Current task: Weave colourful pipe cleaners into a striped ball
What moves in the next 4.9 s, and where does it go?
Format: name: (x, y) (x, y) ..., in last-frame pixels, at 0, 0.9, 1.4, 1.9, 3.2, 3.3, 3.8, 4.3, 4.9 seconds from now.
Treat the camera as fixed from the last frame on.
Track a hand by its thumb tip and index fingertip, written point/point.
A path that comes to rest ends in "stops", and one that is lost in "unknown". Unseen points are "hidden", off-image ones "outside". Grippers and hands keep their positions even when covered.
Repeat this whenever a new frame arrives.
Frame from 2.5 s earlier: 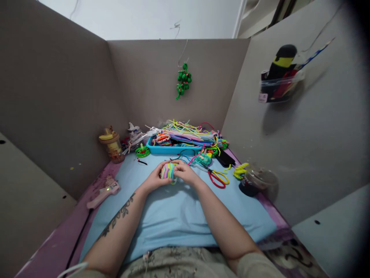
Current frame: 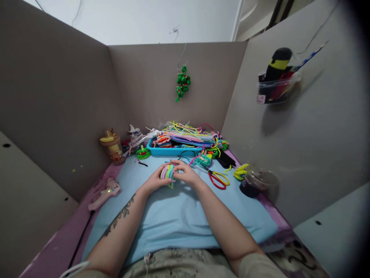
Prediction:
striped pipe cleaner ball: (168, 173) (167, 175) (167, 169) (166, 166) (169, 171) (169, 171) (170, 171) (177, 164) (171, 169)
left hand: (172, 180)/(171, 164) (171, 182)/(172, 165) (169, 175)/(168, 162) (171, 175)/(163, 160) (175, 181)/(171, 163) (175, 181)/(171, 163) (175, 182)/(170, 164) (169, 174)/(167, 162) (168, 170)/(169, 173)
right hand: (173, 175)/(173, 175) (169, 177)/(172, 176) (175, 166)/(176, 164) (170, 172)/(171, 170) (173, 169)/(175, 169) (173, 168)/(176, 168) (174, 171)/(173, 173) (174, 169)/(178, 171) (171, 175)/(173, 177)

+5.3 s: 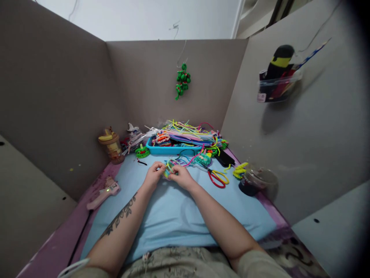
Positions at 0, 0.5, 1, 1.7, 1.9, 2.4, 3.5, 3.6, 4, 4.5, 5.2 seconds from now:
left hand: (165, 166)/(164, 170) (166, 168)/(165, 168) (166, 169)/(165, 172) (167, 171)/(166, 172) (167, 171)/(166, 173) (166, 169)/(164, 173) (175, 176)/(168, 159) (174, 176)/(167, 159) (167, 167)/(163, 158) (169, 169)/(168, 160) (163, 164)/(166, 162)
right hand: (169, 176)/(171, 177) (169, 177)/(172, 178) (172, 174)/(172, 176) (171, 174)/(170, 173) (171, 174)/(170, 174) (173, 174)/(173, 174) (176, 162)/(175, 164) (177, 162)/(174, 163) (174, 166)/(173, 165) (172, 169)/(176, 171) (169, 171)/(171, 174)

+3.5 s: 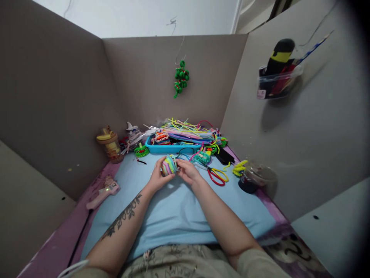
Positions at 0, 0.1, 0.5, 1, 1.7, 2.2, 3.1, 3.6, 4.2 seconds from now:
striped pipe cleaner ball: (169, 165) (169, 165) (166, 165) (167, 170) (164, 168) (157, 166) (167, 165) (161, 164) (159, 167)
left hand: (174, 176)/(167, 158) (174, 175)/(166, 158) (167, 167)/(163, 157) (169, 169)/(167, 159) (162, 163)/(165, 162) (155, 161)/(158, 158) (171, 172)/(160, 155) (168, 169)/(155, 155) (165, 170)/(149, 157)
right hand: (176, 161)/(175, 163) (176, 161)/(173, 162) (174, 165)/(173, 164) (171, 169)/(175, 170) (168, 170)/(170, 174) (177, 161)/(175, 161) (170, 165)/(172, 170) (180, 152)/(181, 151) (185, 133)/(185, 132)

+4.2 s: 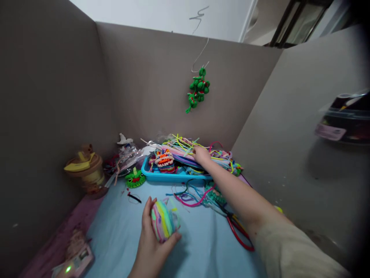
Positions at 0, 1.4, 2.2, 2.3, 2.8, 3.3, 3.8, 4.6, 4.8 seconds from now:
striped pipe cleaner ball: (164, 222) (165, 223) (169, 248) (169, 245) (160, 248) (157, 251) (160, 249) (161, 246) (163, 245)
pale pink pipe cleaner: hidden (174, 184) (209, 232) (212, 253) (213, 266) (217, 271) (224, 274) (226, 276) outside
left hand: (174, 229)/(149, 199) (180, 243)/(156, 202) (180, 263)/(164, 224) (178, 261)/(163, 225) (170, 257)/(159, 230) (165, 250)/(154, 226) (169, 255)/(158, 229) (169, 253)/(160, 227) (168, 252)/(161, 227)
right hand: (195, 154)/(193, 153) (189, 214)/(187, 214) (212, 256)/(204, 236) (214, 266)/(204, 241) (193, 264)/(181, 241) outside (176, 249)/(170, 248) (177, 245)/(168, 243) (175, 242)/(167, 240)

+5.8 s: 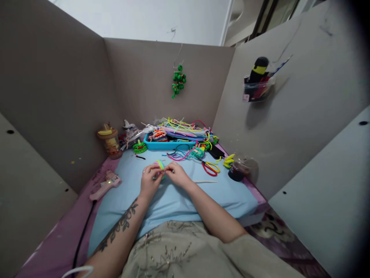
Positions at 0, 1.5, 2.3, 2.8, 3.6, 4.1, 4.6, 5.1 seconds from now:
pale pink pipe cleaner: (193, 181) (192, 182) (192, 184) (194, 182) (194, 185) (195, 186) (195, 186) (194, 173)
left hand: (163, 173)/(162, 171) (163, 173)/(165, 172) (162, 173)/(163, 173) (163, 173)/(163, 170) (164, 172)/(167, 172) (164, 173)/(168, 174) (163, 173)/(166, 171) (158, 172)/(160, 163)

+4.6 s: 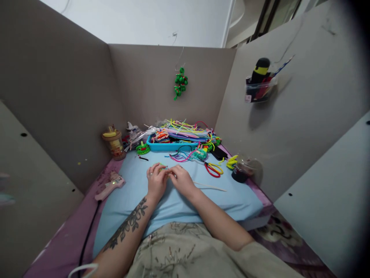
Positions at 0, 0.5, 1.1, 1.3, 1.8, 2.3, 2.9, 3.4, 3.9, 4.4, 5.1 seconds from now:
striped pipe cleaner ball: (164, 169) (164, 168) (151, 162) (154, 163) (162, 161) (163, 163) (159, 160) (163, 166) (163, 165) (163, 166) (162, 163)
pale pink pipe cleaner: (198, 187) (197, 175) (173, 165) (178, 163) (194, 165) (192, 142) (144, 141) (146, 144) (142, 143) (144, 143) (149, 127)
left hand: (166, 174)/(169, 172) (161, 173)/(163, 164) unknown
right hand: (170, 174)/(167, 174) (172, 169)/(170, 169) (155, 153)/(153, 154) (158, 155)/(156, 159) (169, 162)/(168, 163) (167, 161)/(168, 160) (164, 162)/(165, 165) (166, 166)/(166, 169) stops

